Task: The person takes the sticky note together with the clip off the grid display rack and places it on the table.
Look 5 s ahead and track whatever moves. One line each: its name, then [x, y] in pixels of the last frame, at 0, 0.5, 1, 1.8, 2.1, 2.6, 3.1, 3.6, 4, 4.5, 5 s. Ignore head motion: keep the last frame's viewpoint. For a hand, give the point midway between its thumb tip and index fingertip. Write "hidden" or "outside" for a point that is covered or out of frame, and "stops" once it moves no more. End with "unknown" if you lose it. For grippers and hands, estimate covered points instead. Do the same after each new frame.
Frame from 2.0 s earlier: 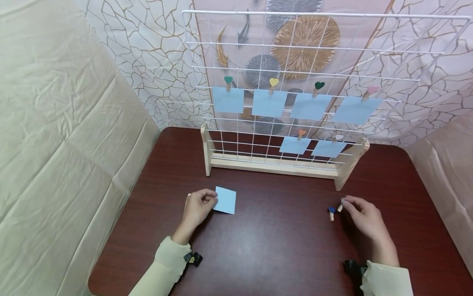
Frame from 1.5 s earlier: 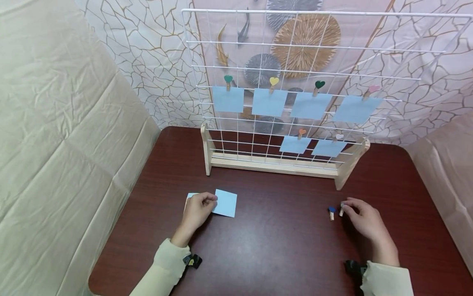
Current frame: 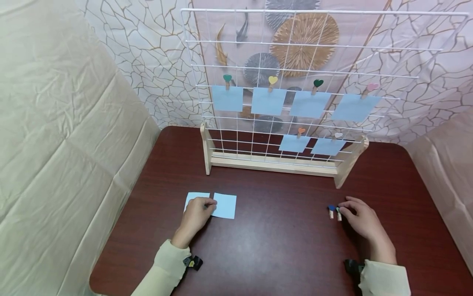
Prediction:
left hand: [222, 203] [222, 202] [222, 203] [223, 202] [226, 202] [233, 196] [239, 188] [246, 178] [252, 173] [257, 168] [265, 164]
right hand: [343, 206] [342, 206] [342, 205] [341, 201] [342, 200] [340, 190] [338, 180] [331, 169] [324, 161] [321, 152] [318, 144]

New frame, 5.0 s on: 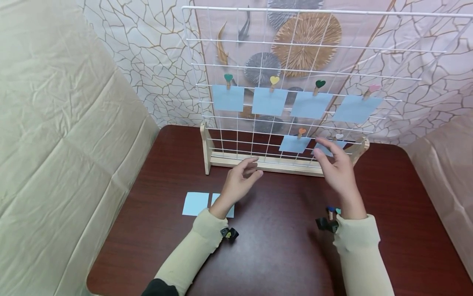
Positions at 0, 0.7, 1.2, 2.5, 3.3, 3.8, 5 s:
left hand: [265, 164] [273, 157] [278, 153] [285, 143] [289, 144] [288, 144] [285, 146]
right hand: [319, 145] [313, 138] [309, 135] [305, 130] [305, 130] [305, 130] [311, 132]

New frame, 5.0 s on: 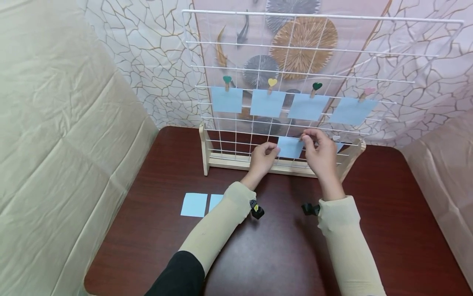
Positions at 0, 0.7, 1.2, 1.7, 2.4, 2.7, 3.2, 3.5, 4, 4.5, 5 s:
light blue sticky note: [290, 147] [286, 150] [284, 153] [280, 158] [276, 165] [273, 168] [269, 171] [267, 175] [263, 178] [261, 182] [258, 184]
orange heart wooden clip: [302, 137] [303, 143] [304, 146] [307, 154] [312, 162] [314, 166] [320, 173] [322, 178] [324, 184] [332, 189] [336, 192]
left hand: [283, 147] [279, 150] [276, 152] [273, 157] [269, 166] [266, 168] [262, 171] [261, 174] [257, 178] [255, 181] [253, 183]
right hand: [308, 134] [310, 138] [310, 142] [314, 149] [318, 157] [321, 160] [325, 167] [328, 170] [330, 177] [337, 181] [341, 184]

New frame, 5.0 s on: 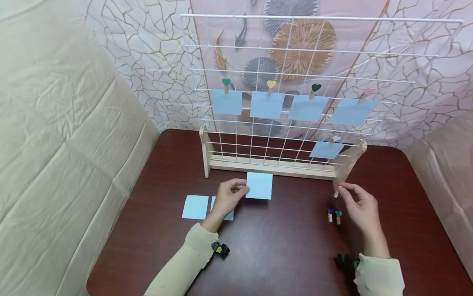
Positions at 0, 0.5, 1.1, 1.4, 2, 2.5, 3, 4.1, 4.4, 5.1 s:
light blue sticky note: [259, 186] [258, 188] [255, 192] [254, 195] [252, 202] [252, 208] [251, 210] stops
orange heart wooden clip: [337, 193] [341, 197] [343, 201] [344, 204] [348, 210] [349, 214] [348, 218] stops
left hand: [253, 184] [252, 186] [251, 191] [251, 193] [250, 198] [249, 204] [249, 209] [250, 212] [251, 211] [252, 206]
right hand: [343, 185] [347, 188] [349, 192] [350, 195] [354, 200] [353, 205] [351, 209] [350, 213] [349, 213] [349, 210]

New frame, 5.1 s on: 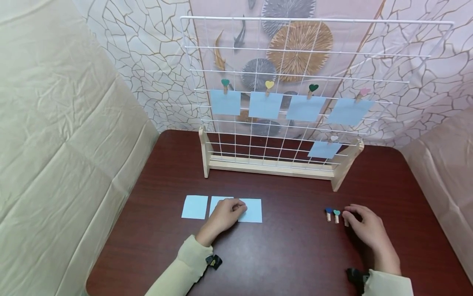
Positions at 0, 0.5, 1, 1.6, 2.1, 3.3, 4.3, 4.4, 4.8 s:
left hand: [251, 205] [261, 196] [270, 182] [278, 174] [288, 169] [307, 159] [313, 151] [314, 151] [318, 150]
right hand: [347, 208] [346, 195] [348, 174] [348, 156] [350, 147] [342, 139] [336, 135] stops

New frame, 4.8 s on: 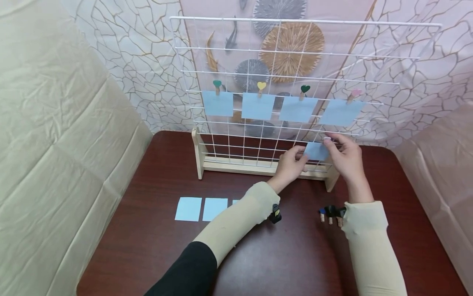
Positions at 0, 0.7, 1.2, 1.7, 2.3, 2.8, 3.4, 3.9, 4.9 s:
light blue sticky note: [316, 151] [317, 153] [317, 154] [317, 160] [313, 163] [306, 173] [298, 172] [293, 175] [282, 186]
white heart wooden clip: [326, 141] [325, 141] [326, 142] [327, 145] [328, 149] [333, 158] [334, 166] [339, 176] [345, 189]
left hand: [312, 151] [311, 152] [311, 153] [309, 158] [306, 162] [300, 170] [292, 171] [284, 166] [279, 182]
right hand: [329, 136] [328, 137] [329, 137] [332, 139] [334, 144] [340, 155] [339, 161] [344, 170] [352, 184]

